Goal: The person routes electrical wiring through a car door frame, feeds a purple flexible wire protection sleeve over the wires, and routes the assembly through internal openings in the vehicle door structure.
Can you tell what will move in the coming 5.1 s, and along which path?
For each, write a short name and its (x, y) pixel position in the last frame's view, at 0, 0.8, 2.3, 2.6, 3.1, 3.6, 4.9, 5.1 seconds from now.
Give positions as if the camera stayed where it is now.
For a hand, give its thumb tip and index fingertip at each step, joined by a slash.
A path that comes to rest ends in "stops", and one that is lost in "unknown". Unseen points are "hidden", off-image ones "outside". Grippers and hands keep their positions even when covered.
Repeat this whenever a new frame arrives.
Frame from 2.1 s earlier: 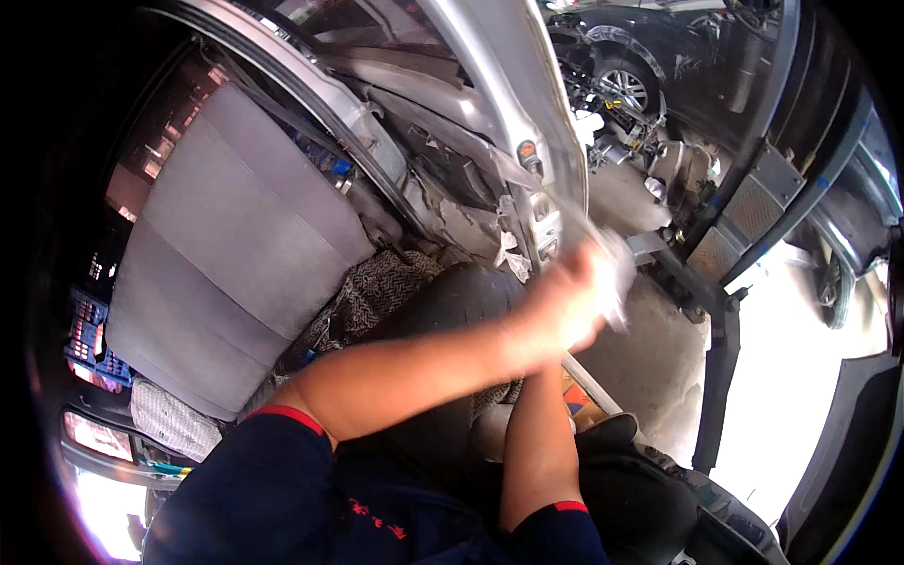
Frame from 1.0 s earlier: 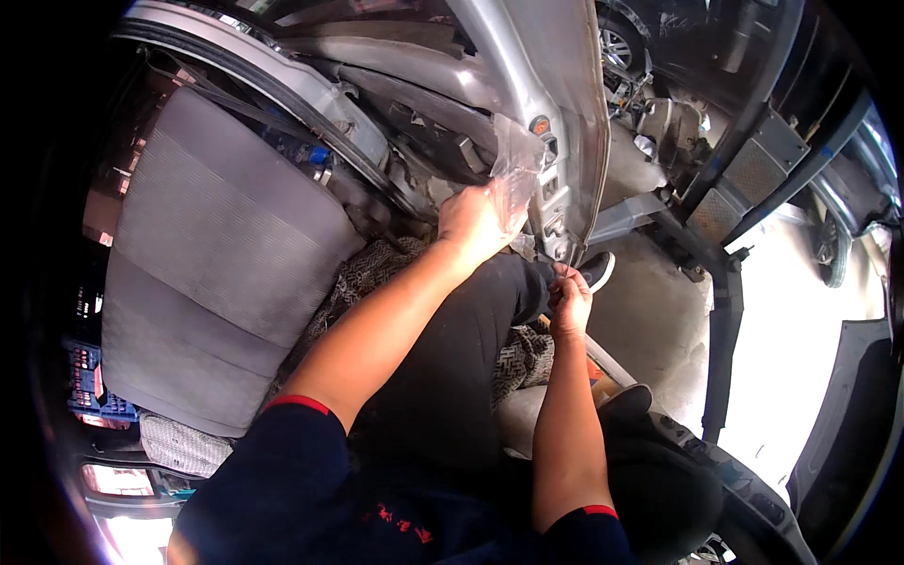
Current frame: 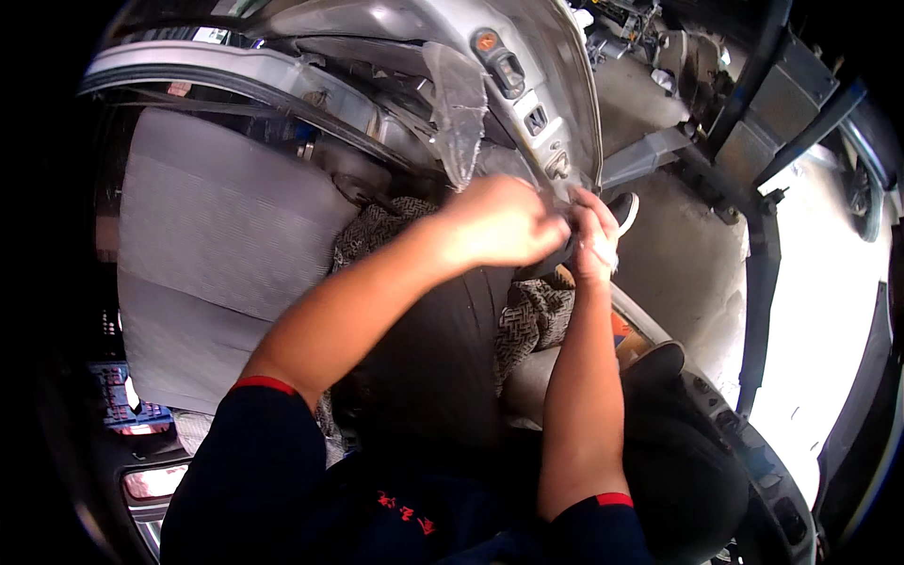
small screwdriver with dark handle: (575, 226) (498, 155) (488, 133) (478, 128) (476, 132) (497, 140) hidden hidden
translucent plastic door liner sheet: (456, 110) (424, 80) (461, 79) stops
small clear plastic scrap: (605, 251) (488, 199) (487, 245) (455, 246) (466, 253) (466, 253) hidden hidden
left hand: (562, 231)/(521, 229) (448, 104)/(451, 113) (439, 97)/(442, 97) (439, 103)/(453, 106) (439, 94)/(449, 85) (439, 89)/(439, 80) (455, 103)/(448, 81) (458, 105)/(455, 83)
right hand: (577, 209)/(569, 190) (503, 156)/(499, 156) (500, 143)/(494, 135) (468, 152)/(480, 138) (476, 143)/(483, 132) (502, 152)/(503, 150) (498, 150)/(502, 146) (493, 147)/(496, 139)

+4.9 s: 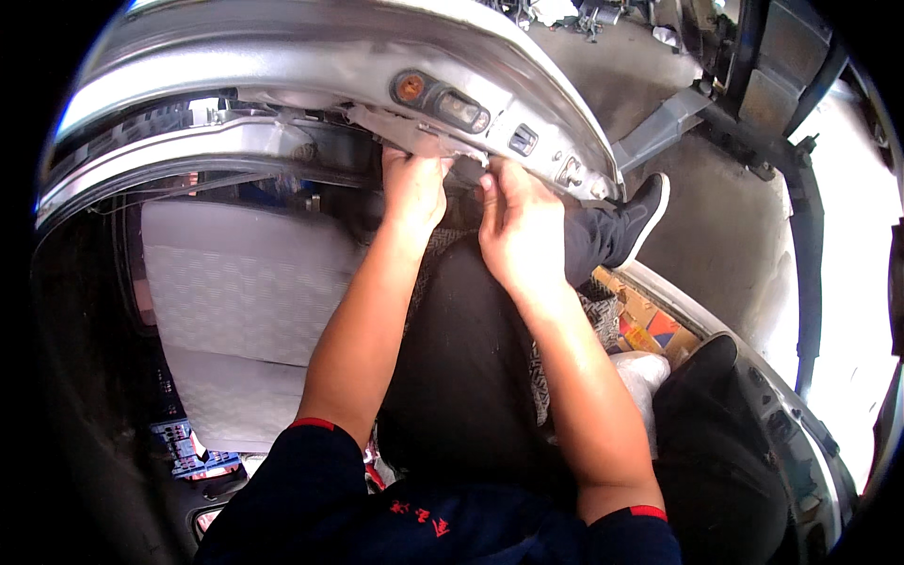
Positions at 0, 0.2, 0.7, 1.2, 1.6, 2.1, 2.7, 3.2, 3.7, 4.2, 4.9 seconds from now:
small screwdriver with dark handle: hidden hidden hidden (475, 163) (477, 164) (479, 166) (482, 167) (479, 173) (477, 179) (474, 184) (484, 166)
left hand: (438, 133)/(426, 110) (441, 135)/(432, 111) (442, 136)/(434, 119) (423, 128)/(427, 119) (426, 130)/(421, 105) (432, 129)/(418, 110) (430, 127)/(420, 106) (433, 138)/(429, 124) (429, 138)/(423, 127) (430, 167)/(419, 131) (431, 148)/(431, 116)
right hand: (490, 181)/(494, 174) (485, 178)/(486, 168) (488, 172)/(487, 166) (485, 170)/(489, 169) (498, 176)/(501, 175) (503, 179)/(505, 184) (486, 178)/(488, 174) (476, 187)/(483, 196) (452, 195)/(465, 193) (470, 188)/(480, 185) (484, 178)/(481, 167)

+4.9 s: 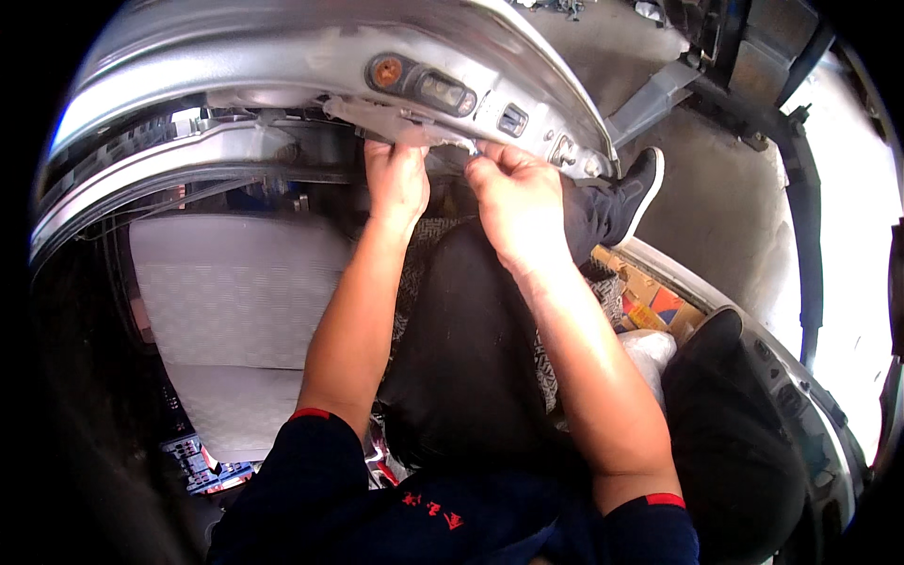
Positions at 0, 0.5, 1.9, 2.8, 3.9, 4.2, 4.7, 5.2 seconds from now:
right hand: (475, 163)/(472, 152) (485, 149)/(482, 160) (483, 145)/(465, 167) (500, 144)/(482, 150) (490, 153)/(476, 157) (480, 153)/(476, 159) (475, 158)/(467, 149) (483, 162)/(483, 168)

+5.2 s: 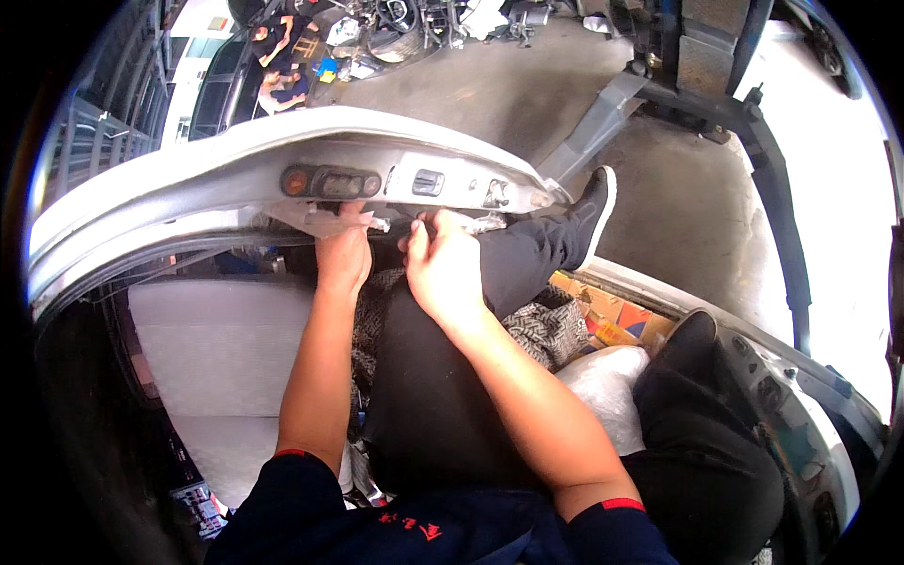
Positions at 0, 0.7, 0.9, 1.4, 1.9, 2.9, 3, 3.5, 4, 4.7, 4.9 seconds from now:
small screwdriver with dark handle: (417, 220) (416, 225) (413, 226) (401, 228) (410, 228) (434, 215) (435, 215) (435, 214) (435, 211) (421, 214) (428, 213)
left hand: (366, 208)/(356, 184) (356, 205)/(351, 186) (345, 200)/(342, 182) (347, 200)/(344, 182) (352, 199)/(353, 179) (350, 198)/(344, 176) (353, 201)/(347, 178) (353, 199)/(345, 177) (352, 198)/(348, 176) (362, 199)/(357, 176) (361, 199)/(358, 176)
right hand: (419, 220)/(422, 224) (415, 225)/(414, 214) (409, 226)/(409, 215) (399, 235)/(406, 215) (405, 235)/(409, 216) (437, 219)/(429, 213) (440, 218)/(431, 213) (441, 216)/(430, 213) (443, 214)/(431, 212) (427, 221)/(418, 220) (432, 220)/(428, 211)

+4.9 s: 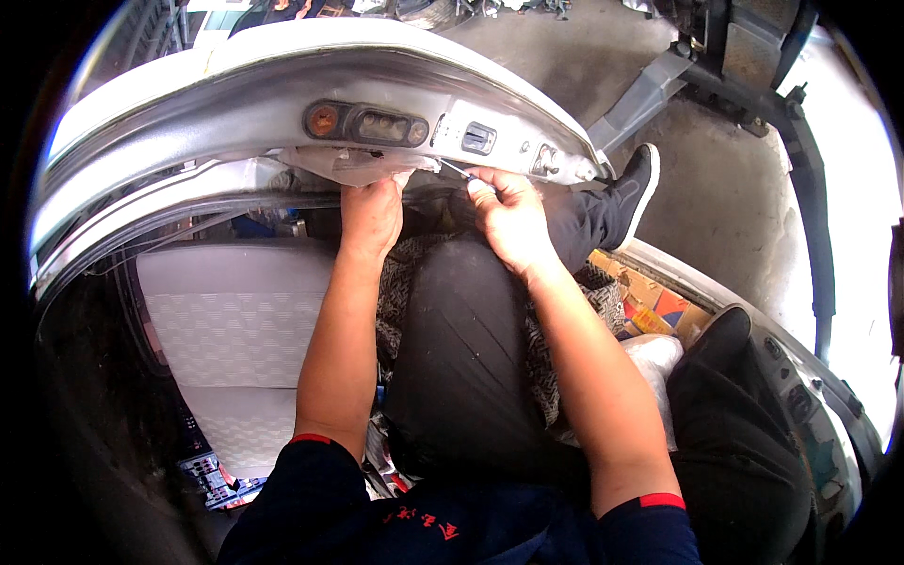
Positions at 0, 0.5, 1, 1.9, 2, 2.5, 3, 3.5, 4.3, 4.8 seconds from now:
left hand: (392, 157)/(388, 132) (393, 154)/(394, 132) (394, 161)/(390, 138) (393, 149)/(397, 129) (392, 152)/(399, 134) (404, 166)/(399, 141) (411, 167)/(403, 140) (410, 160)/(388, 129) (388, 151)/(379, 129) (382, 162)/(378, 137)
right hand: (470, 183)/(465, 174) (470, 182)/(458, 172) (472, 184)/(460, 178) (486, 168)/(479, 165) (482, 166)/(473, 165) (493, 164)/(474, 161) (487, 166)/(472, 159) (481, 167)/(469, 157) stops

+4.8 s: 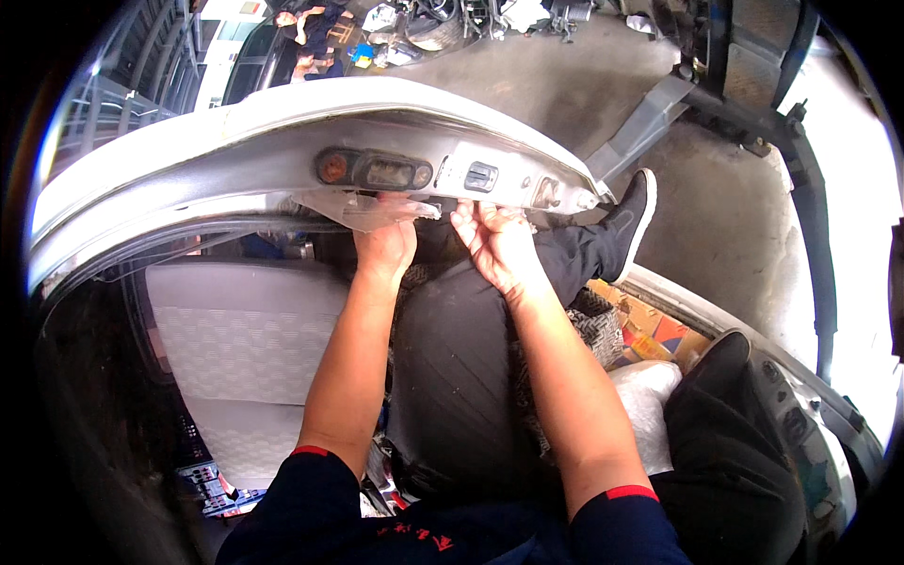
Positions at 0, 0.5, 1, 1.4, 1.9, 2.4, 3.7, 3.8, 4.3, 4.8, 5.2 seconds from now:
left hand: (390, 192)/(387, 167) (408, 203)/(387, 161) (397, 185)/(393, 164) (404, 184)/(392, 161) (399, 177)/(388, 144) (408, 191)/(403, 171) (404, 199)/(393, 168) (393, 197)/(396, 168) (402, 194)/(402, 164) (396, 187)/(401, 163) (395, 186)/(395, 161)
right hand: (483, 199)/(475, 189) (483, 200)/(471, 191) (486, 199)/(475, 193) (487, 205)/(479, 203) (481, 211)/(476, 210) (474, 211)/(468, 204) (491, 205)/(486, 207) (492, 206)/(488, 205) (491, 203)/(479, 198) (488, 201)/(480, 190) (486, 199)/(476, 187)

